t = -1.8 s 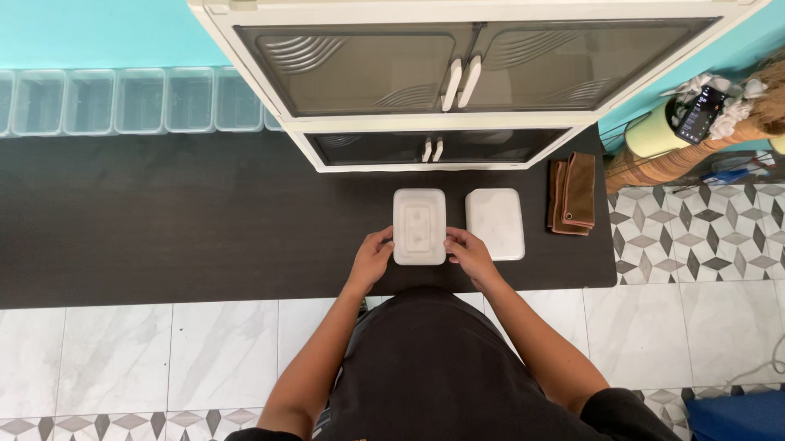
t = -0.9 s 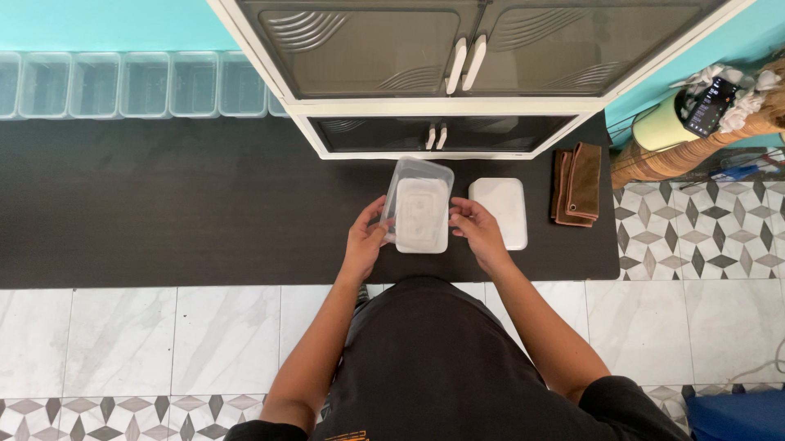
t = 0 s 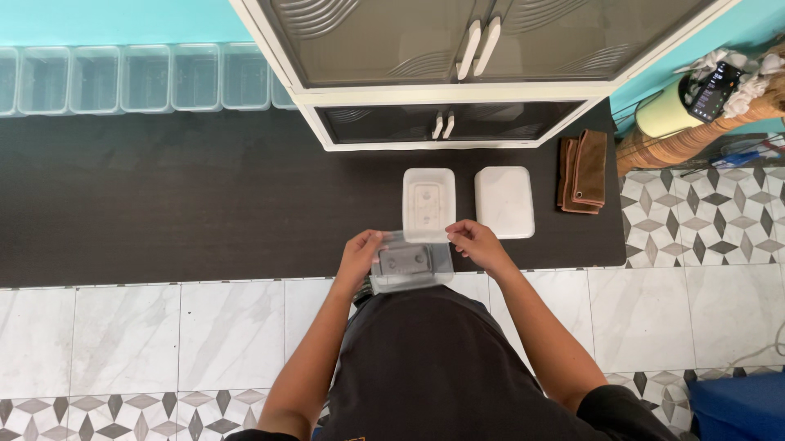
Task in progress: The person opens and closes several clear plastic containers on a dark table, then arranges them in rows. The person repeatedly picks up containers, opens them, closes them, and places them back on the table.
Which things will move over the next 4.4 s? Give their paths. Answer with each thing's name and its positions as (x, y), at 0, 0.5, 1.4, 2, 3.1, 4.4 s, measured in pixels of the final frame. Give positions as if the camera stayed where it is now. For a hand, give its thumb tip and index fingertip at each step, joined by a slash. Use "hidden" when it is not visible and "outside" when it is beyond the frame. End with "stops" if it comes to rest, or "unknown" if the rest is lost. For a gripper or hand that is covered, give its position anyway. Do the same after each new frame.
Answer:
clear plastic container: (411, 261) (425, 212) (433, 207) (431, 208) (408, 237) hidden
left hand: (379, 234)/(389, 237) (389, 220)/(394, 215) (407, 239)/(404, 219) (406, 245)/(401, 225) (308, 284)/(307, 265) (52, 366)/(53, 340)
right hand: (451, 235)/(448, 233) (453, 229)/(448, 222) (457, 231)/(460, 208) (456, 237)/(456, 210) (355, 249)/(345, 238) (80, 248)/(66, 243)

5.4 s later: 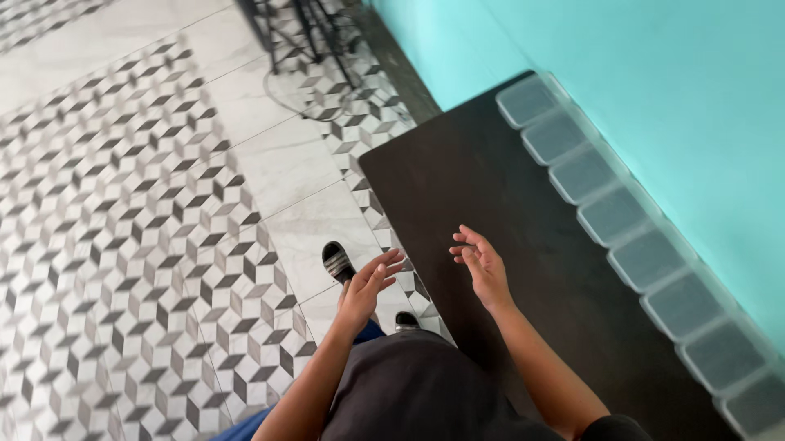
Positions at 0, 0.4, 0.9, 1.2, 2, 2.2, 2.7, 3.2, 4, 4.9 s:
clear lidded plastic container: (527, 100) (527, 100) (527, 100) (527, 100) (491, 107) (489, 105) (483, 111) (466, 119) (494, 169) (577, 326)
left hand: (380, 265)/(394, 253) (395, 177)/(409, 178) (422, 118)/(434, 121) (444, 124)/(447, 120) (460, 130)/(465, 121) (455, 126)/(460, 119) (458, 133)/(452, 129) (438, 132)/(447, 124) (456, 176)/(474, 163) (528, 316)/(549, 306)
right hand: (466, 250)/(462, 228) (475, 195)/(478, 181) (464, 152)/(476, 149) (463, 156)/(474, 164) (463, 133)/(478, 134) (463, 140)/(479, 147) (459, 152)/(470, 163) (460, 147)/(474, 158) (485, 202)/(501, 210) (566, 358)/(577, 366)

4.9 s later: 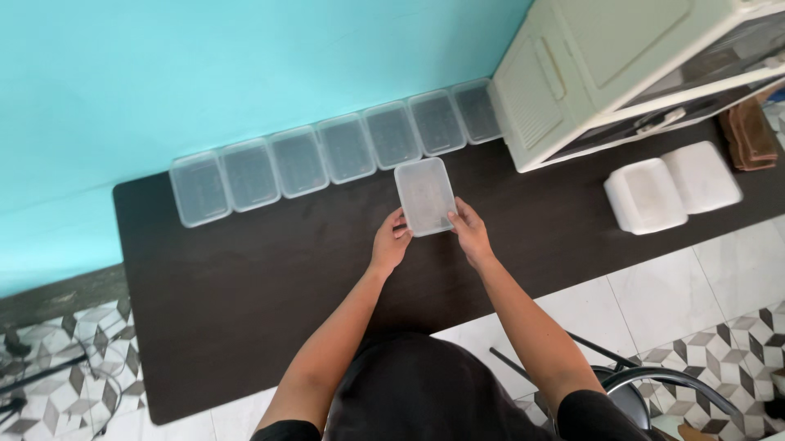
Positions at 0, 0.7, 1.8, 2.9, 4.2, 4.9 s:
clear lidded plastic container: (426, 196) (499, 175) stops
clear lidded plastic container: (201, 189) (201, 189) (201, 189) (201, 189) (206, 219) (273, 230)
left hand: (411, 232)/(403, 209) (481, 214)/(467, 186) (377, 219)/(374, 207) (201, 253)/(199, 245) (218, 245)/(219, 246) (283, 258)/(280, 246)
right hand: (451, 212)/(456, 200) (514, 192)/(519, 184) (478, 205)/(485, 189) (280, 231)/(291, 221) (274, 231)/(277, 227) (334, 240)/(333, 237)

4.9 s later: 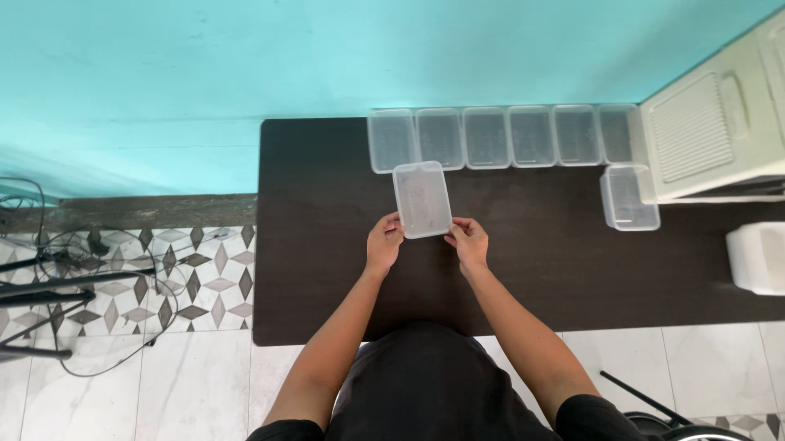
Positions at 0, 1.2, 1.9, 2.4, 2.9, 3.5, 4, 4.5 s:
clear lidded plastic container: (422, 200) (574, 206) (585, 208) stops
clear lidded plastic container: (392, 140) (392, 140) (392, 140) (392, 140) (392, 140) (391, 159) (386, 171) (409, 193)
left hand: (403, 228)/(401, 215) (537, 232)/(532, 215) (529, 223)/(518, 209) (417, 218)/(413, 212) (371, 202)/(367, 197) (383, 192)/(377, 182) (372, 204)/(370, 194) (399, 227)/(395, 218)
right hand: (453, 225)/(452, 222) (575, 239)/(575, 234) (576, 244)/(575, 241) (498, 221)/(495, 221) (436, 201)/(433, 199) (419, 200)/(421, 193) (419, 202)/(417, 201) (443, 222)/(442, 219)

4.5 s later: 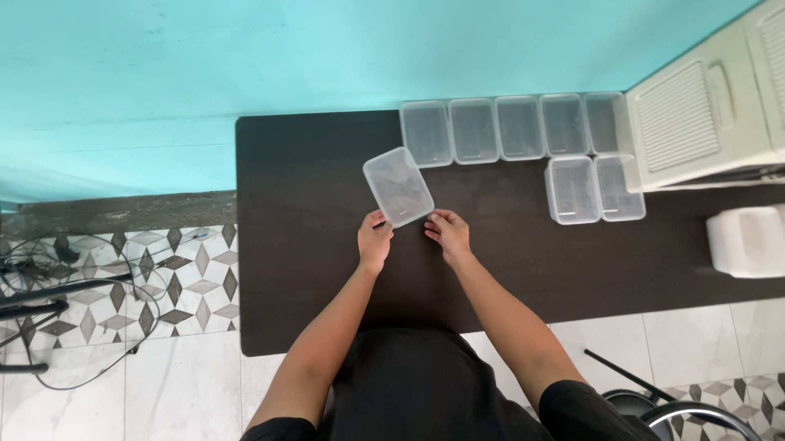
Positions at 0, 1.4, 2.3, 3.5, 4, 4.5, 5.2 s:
clear lidded plastic container: (399, 187) (496, 229) (526, 209) stops
clear lidded plastic container: (427, 134) (427, 134) (427, 134) (427, 134) (427, 134) (423, 155) (453, 205)
left hand: (389, 222)/(385, 213) (452, 226)/(449, 217) (482, 226)/(474, 212) (394, 190)/(391, 188) (396, 189)/(391, 183) (399, 190)/(397, 185) (422, 234)/(419, 229)
right hand: (434, 215)/(432, 213) (498, 241)/(494, 233) (513, 239)/(514, 240) (482, 229)/(473, 234) (448, 188)/(446, 190) (441, 192)/(440, 193) (461, 232)/(461, 234)

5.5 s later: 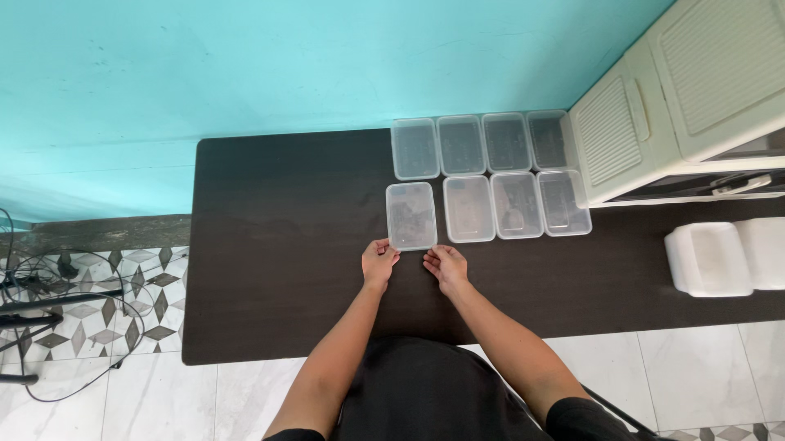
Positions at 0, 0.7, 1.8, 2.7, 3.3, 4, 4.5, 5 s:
clear lidded plastic container: (411, 216) (422, 242) (422, 242) (422, 242) (422, 242) (411, 269) (516, 366) (778, 393)
left hand: (395, 245)/(393, 241) (400, 260)/(396, 252) (439, 379)/(440, 365) (548, 317)/(545, 308) (391, 270)/(390, 271) (380, 271)/(380, 269) (445, 349)/(446, 348) (642, 374)/(622, 355)
right hand: (435, 245)/(434, 247) (460, 252)/(459, 253) (496, 344)/(494, 345) (618, 311)/(611, 313) (608, 308)/(600, 309) (623, 324)/(611, 323) (625, 326)/(613, 326) (702, 300)/(671, 298)

